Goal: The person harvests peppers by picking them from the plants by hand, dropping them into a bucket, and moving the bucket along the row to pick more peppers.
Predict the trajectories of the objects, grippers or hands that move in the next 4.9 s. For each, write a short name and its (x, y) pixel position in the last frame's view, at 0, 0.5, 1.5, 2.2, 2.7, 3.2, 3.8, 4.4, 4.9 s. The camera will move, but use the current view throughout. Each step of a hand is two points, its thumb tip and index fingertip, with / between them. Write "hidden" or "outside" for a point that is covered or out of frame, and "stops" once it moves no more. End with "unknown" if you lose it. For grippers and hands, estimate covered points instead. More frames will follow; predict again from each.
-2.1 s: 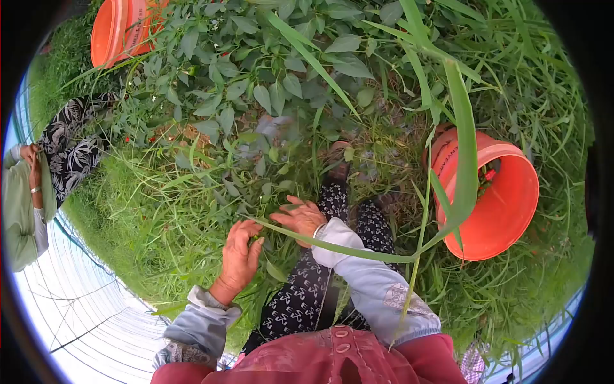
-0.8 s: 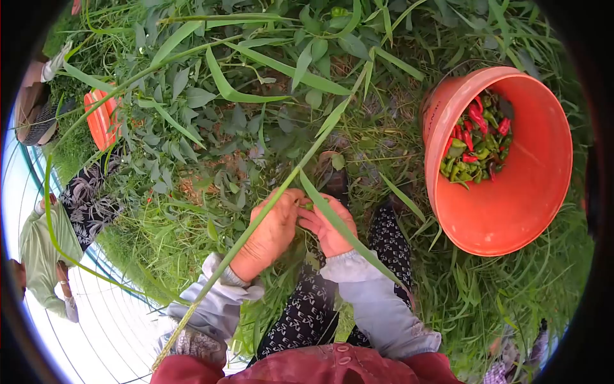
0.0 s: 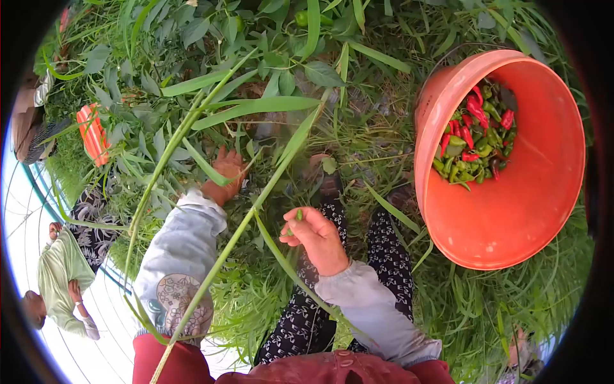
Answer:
handful of green and red peppers: (296, 220) (298, 220) (293, 218) (295, 218) (292, 214) (299, 212) (305, 210) (318, 214) (311, 209)
left hand: (239, 177)/(246, 162) (252, 215)/(253, 211) (267, 136)/(263, 128) (267, 184)/(263, 176) (266, 150)/(262, 144) (253, 189)/(253, 176) (228, 222)/(225, 216) (280, 189)/(286, 172) (304, 229)/(292, 185)
right hand: (293, 222)/(288, 219) (296, 223)/(288, 219) (290, 219)/(285, 215) (293, 218)/(286, 216) (289, 214)/(283, 213) (301, 207)/(294, 204) (308, 207)/(300, 203) (304, 219)/(303, 199) (302, 214)/(308, 198)

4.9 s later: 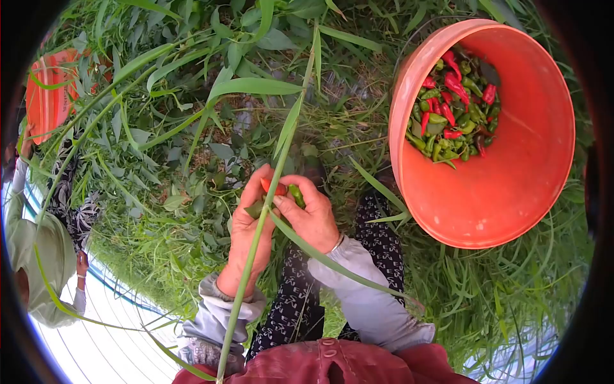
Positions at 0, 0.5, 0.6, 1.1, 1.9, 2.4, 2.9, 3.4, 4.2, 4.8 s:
handful of green and red peppers: (288, 193) (277, 188) (277, 186) (296, 178) (297, 186) (316, 168) (294, 185) (288, 186) (285, 186) (279, 188)
left hand: (281, 214)/(267, 170) (262, 182)/(249, 148) (268, 183)/(260, 150) (279, 200)/(265, 164) (294, 237)/(282, 237) (299, 266)/(297, 251) (177, 152)/(179, 151) (181, 124)/(184, 120) (181, 104)/(183, 102) (181, 130)/(176, 127)
right hand: (279, 199)/(285, 182) (276, 198)/(271, 188) (279, 198)/(273, 190) (301, 180)/(294, 170) (298, 182)/(293, 186) (322, 162)/(313, 170) (298, 170)/(285, 169) (291, 172)/(284, 168) (290, 174)/(281, 171) (282, 173)/(275, 172)

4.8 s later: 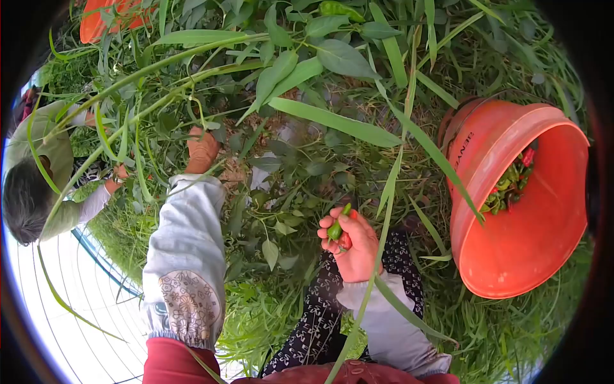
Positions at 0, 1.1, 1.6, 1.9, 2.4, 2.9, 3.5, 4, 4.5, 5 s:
handful of green and red peppers: (339, 229) (356, 218) (344, 242) (328, 241) (321, 239) (330, 239) (335, 249) (346, 244) (358, 249) (360, 262)
left hand: (217, 136)/(212, 132) (342, 254)/(353, 223) (194, 165)/(190, 151) (176, 150)/(172, 129) (170, 160)/(171, 143) (164, 198)/(162, 189) (205, 240)/(203, 235) (317, 258)/(333, 209) (334, 240)/(339, 206) (278, 217)/(272, 200)
right hand: (346, 215)/(335, 211) (361, 218)/(347, 208) (354, 219)/(340, 212) (339, 218)/(326, 214) (330, 218)/(321, 214) (338, 219)/(325, 214) (337, 227)/(329, 225) (324, 253)/(326, 228) (349, 242)/(348, 230) (361, 247)/(352, 244)

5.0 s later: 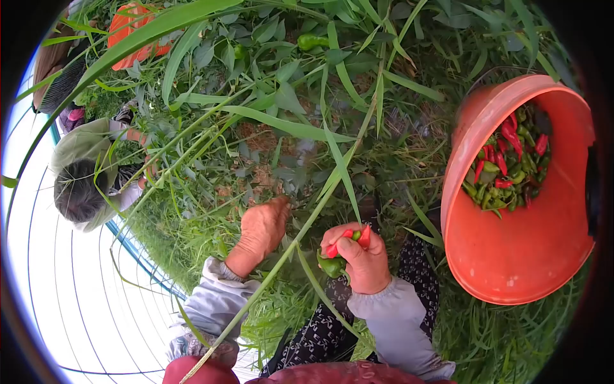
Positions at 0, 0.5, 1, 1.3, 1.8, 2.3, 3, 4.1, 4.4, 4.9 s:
handful of green and red peppers: (342, 251) (342, 244) (349, 252) (374, 313) (435, 381) (422, 358) (412, 344) (250, 253) (262, 253) (296, 255)
left hand: (288, 213)/(284, 199) (200, 168)/(197, 163) (201, 158)/(197, 146) (214, 167)/(212, 164) (213, 218)/(218, 215) (272, 217)/(268, 212) (318, 98)/(316, 87) (208, 280)/(194, 252) (224, 188)/(211, 165) (213, 235)/(216, 240)
right hand: (341, 236)/(336, 234) (344, 229)/(338, 227) (347, 239)/(344, 238) (370, 307)/(367, 305) (438, 375)/(436, 371) (433, 342)/(429, 340) (421, 327)/(418, 324) (245, 266)/(244, 253) (261, 262)/(248, 243) (282, 272)/(281, 247)

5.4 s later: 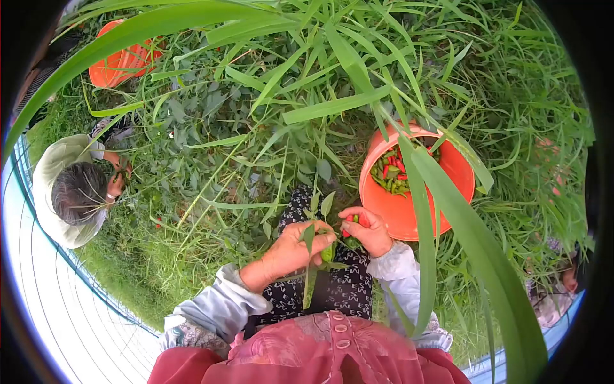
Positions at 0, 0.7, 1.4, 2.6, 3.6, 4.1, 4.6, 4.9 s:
handful of green and red peppers: (351, 230) (349, 247) (352, 250) (411, 198) hidden hidden hidden hidden
left hand: (330, 237)/(333, 237) (331, 255)/(334, 237) (325, 227)/(325, 214) (312, 65)/(322, 37) (265, 170)/(266, 166) (232, 100)/(225, 96) (260, 150)/(254, 145) (241, 70)/(235, 64)
right hand: (345, 227)/(341, 214) (338, 251)/(338, 249) (343, 253)/(345, 245) (413, 206)/(419, 199) (401, 41)/(409, 17) (409, 36)/(407, 24) (368, 45)/(367, 30) (375, 56)/(360, 46)

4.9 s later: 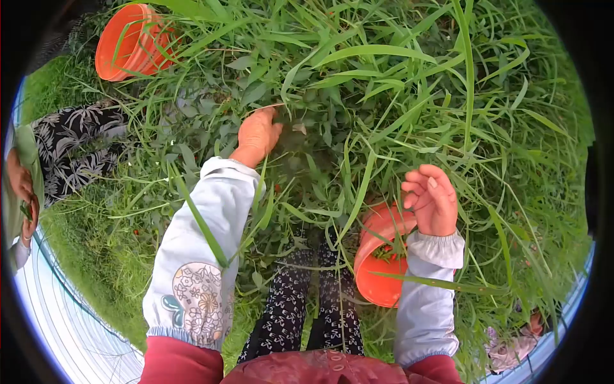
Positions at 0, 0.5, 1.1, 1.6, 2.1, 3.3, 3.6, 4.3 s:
green pepper: hidden (248, 154) (254, 173) (262, 198) hidden hidden hidden hidden
left hand: (278, 125)/(272, 115) (234, 162)/(240, 151) (239, 171)/(248, 159) (227, 152)/(230, 143) (206, 138)/(210, 134) (290, 201)/(301, 190) (293, 210)/(302, 200) (300, 202)/(303, 188)
right hand: (433, 184)/(421, 168) (314, 189)/(307, 187) (248, 175)/(258, 171) (251, 197)/(256, 195) (291, 153)/(294, 137) (318, 199)/(309, 188) (310, 204)/(300, 193) (314, 202)/(306, 191)

